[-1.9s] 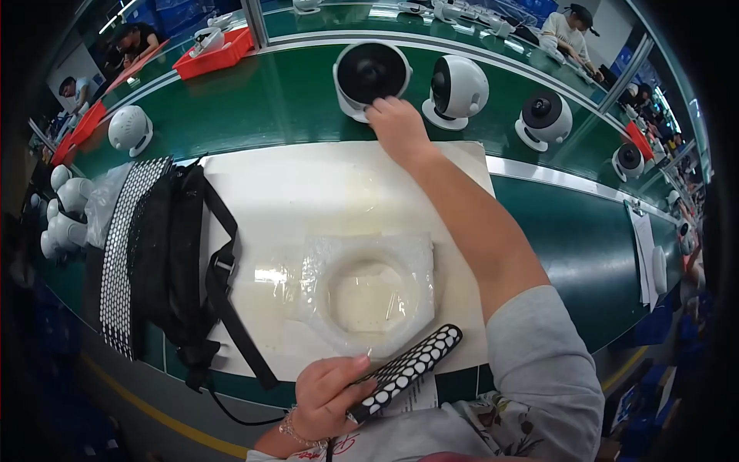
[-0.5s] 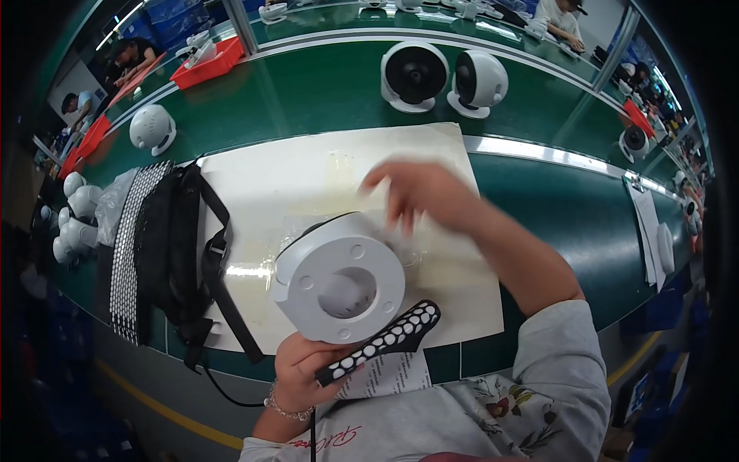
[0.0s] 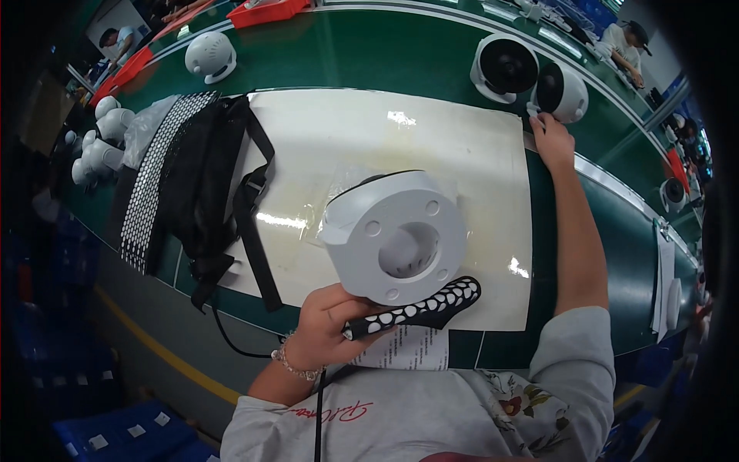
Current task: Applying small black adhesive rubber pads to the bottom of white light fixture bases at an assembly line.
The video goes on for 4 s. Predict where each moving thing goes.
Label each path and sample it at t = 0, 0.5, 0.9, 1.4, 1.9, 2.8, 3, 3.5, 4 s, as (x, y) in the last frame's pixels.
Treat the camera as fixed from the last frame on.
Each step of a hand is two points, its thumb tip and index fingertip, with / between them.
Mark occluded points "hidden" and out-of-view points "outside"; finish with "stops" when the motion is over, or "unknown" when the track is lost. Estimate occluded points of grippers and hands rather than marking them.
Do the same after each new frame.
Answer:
black adhesive pad sheet: (416, 312) (409, 314) (414, 325) (415, 330) (406, 337) (422, 319) stops
white round fixture with black face: (395, 234) (400, 235) (400, 235) (400, 235) (400, 235) (396, 240) (394, 241) (382, 246) (391, 247)
white round fixture with black face: (559, 94) (576, 160) stops
left hand: (387, 328)/(381, 312) (380, 328)/(374, 314) (389, 336)/(371, 330) (388, 337)/(371, 329) (392, 342)/(384, 332) (396, 328)/(385, 318) stops
right hand: (533, 122)/(541, 117) (507, 283)/(510, 249) (446, 327)/(449, 290) (462, 337)/(472, 335) (444, 337)/(445, 343) (468, 243)/(455, 234) (463, 259)/(415, 251) (409, 224)/(408, 144) (429, 290)/(438, 276)

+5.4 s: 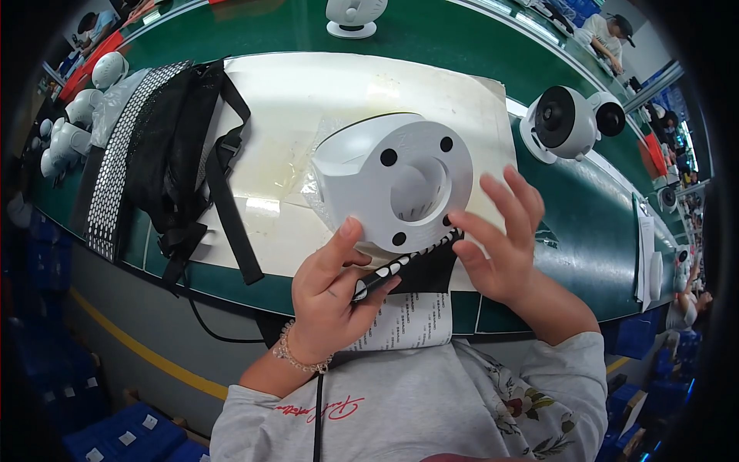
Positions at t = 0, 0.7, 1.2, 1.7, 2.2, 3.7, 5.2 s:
black adhesive pad sheet: (413, 266) (414, 284) (414, 289) (415, 282) (411, 273) (389, 278) (422, 282)
white round fixture with black face: (394, 182) (403, 117) (512, 43) (537, 56) stops
white round fixture with black face: (354, 14) (354, 14) (354, 14) outside (388, 168) (388, 177) (392, 183)
left hand: (383, 280)/(366, 273) (377, 300)/(372, 290) (376, 317)/(379, 297) (380, 308)/(376, 289) (380, 295)/(365, 279) (359, 290)/(341, 289) (365, 302)/(387, 282)
right hand: (461, 241)/(454, 216) (464, 83)/(453, 79) (479, 69)/(485, 76) (417, 35)/(421, 24) (428, 158)/(426, 141) (455, 263)/(468, 257) (447, 139)/(488, 42)

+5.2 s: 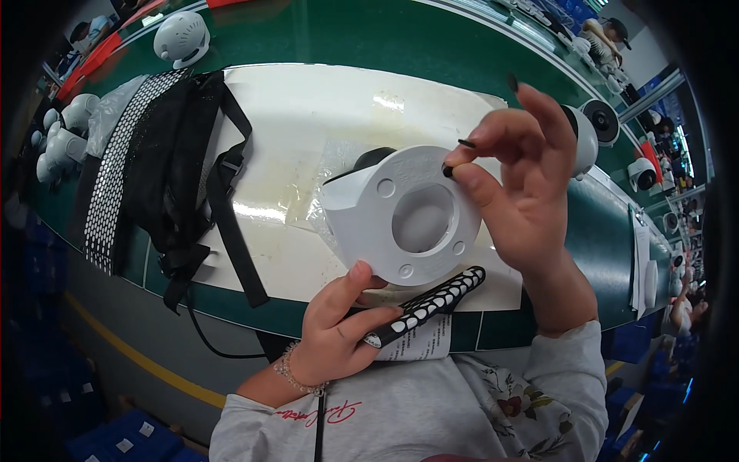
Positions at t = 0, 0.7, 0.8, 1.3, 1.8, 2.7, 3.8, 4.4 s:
white round fixture with black face: (581, 143) (581, 143) (581, 143) (581, 143) (581, 143) (581, 143) (581, 143) (563, 159)
white round fixture with black face: (402, 215) (388, 217) (382, 219) (391, 215) (403, 213) (409, 209) (509, 57) (594, 117)
left hand: (370, 326)/(393, 309) (379, 323)/(395, 307) (381, 326)/(397, 308) (379, 322)/(389, 304) (378, 315)/(388, 298) (388, 311)/(385, 297) (381, 326)/(382, 310) (385, 323)/(373, 312)
right hand: (462, 175)/(515, 81) (414, 194)/(394, 112) (435, 202)/(400, 152) (424, 267)/(436, 261) (436, 304)/(436, 280) (460, 278)/(467, 234) (469, 102)/(477, 95) (574, 177)/(571, 150)

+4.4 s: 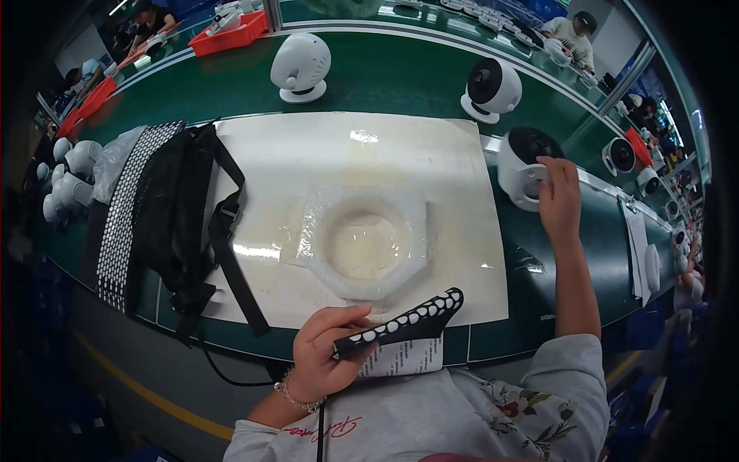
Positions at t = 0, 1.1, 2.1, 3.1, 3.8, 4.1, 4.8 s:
black adhesive pad sheet: (401, 325) (389, 326) (375, 333) (407, 318) (399, 319) stops
white round fixture with black face: (530, 166) (374, 236) (374, 236) (377, 241) (376, 237) (374, 232) (384, 230)
left hand: (373, 343)/(360, 334) (364, 341)/(348, 335) (366, 340)/(348, 345) (370, 335)/(371, 323) (368, 333)/(369, 322) (370, 327)/(364, 322) (363, 334)/(371, 319)
right hand: (548, 181)/(541, 156) (429, 325)/(428, 295) (415, 338)/(420, 337) (416, 214)/(415, 151) (400, 255)/(383, 239) (389, 284)/(396, 278) (420, 319)/(421, 314)

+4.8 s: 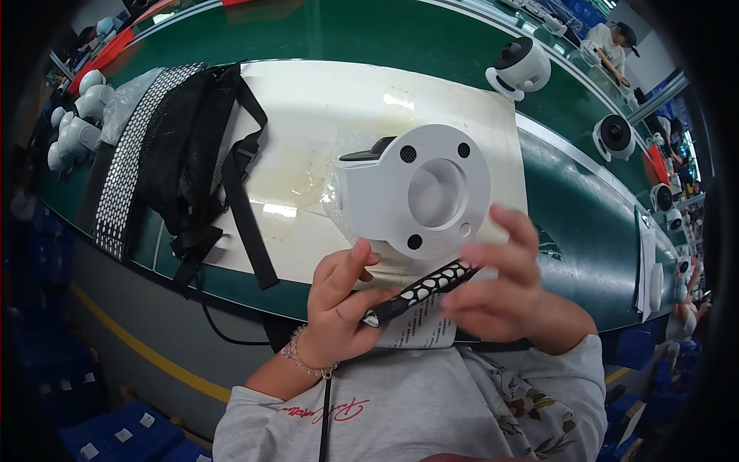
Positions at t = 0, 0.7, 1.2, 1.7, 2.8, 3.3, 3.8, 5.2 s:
black adhesive pad sheet: (425, 290) (429, 272) (429, 277) (428, 282) (429, 272) (429, 280) (419, 281) (392, 298)
white round fixture with black face: (416, 193) (411, 192) (412, 199) (406, 204) (516, 58) stops
white round fixture with black face: (520, 67) (520, 67) (520, 67) (520, 67) (581, 111) (540, 133) (409, 192) (409, 192)
left hand: (381, 302)/(394, 287) (380, 293)/(392, 269) (380, 298)/(393, 273) (381, 300)/(390, 283) (397, 290)/(393, 274) (390, 302)/(390, 286) (387, 301)/(370, 290) (390, 304)/(378, 294)
right hand: (452, 294)/(454, 288) (479, 231)/(480, 221) (488, 250)/(483, 231) (480, 158)/(472, 126) (555, 116)/(565, 116) (580, 113)/(575, 84) (471, 260)/(499, 196) (429, 311)/(440, 304)

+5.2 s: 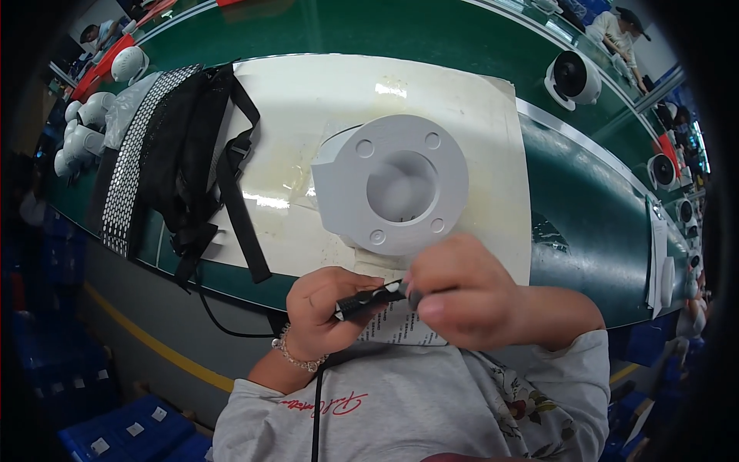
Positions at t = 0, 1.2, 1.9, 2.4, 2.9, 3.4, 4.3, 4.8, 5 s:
black adhesive pad sheet: (379, 298) (424, 277) (417, 280) (419, 280) (422, 273) (419, 273) (419, 287) (437, 254) (440, 257)
white round fixture with black face: (391, 185) (381, 190) (389, 185) (403, 182) (403, 181) (402, 185) (540, 64) hidden hidden
left hand: (382, 303)/(368, 292) (385, 295)/(382, 281) (379, 295)/(386, 277) (379, 295)/(386, 277) (374, 295)/(386, 275) (379, 290)/(378, 276) (375, 303)/(369, 291) (377, 298)/(368, 279) (388, 285)/(381, 261)
right hand: (416, 313)/(419, 307) (398, 148)/(387, 68) (410, 240)/(413, 232) (415, 287)/(418, 253) (451, 260)/(456, 255) (472, 257)/(470, 228) (524, 89)/(521, 78) unknown

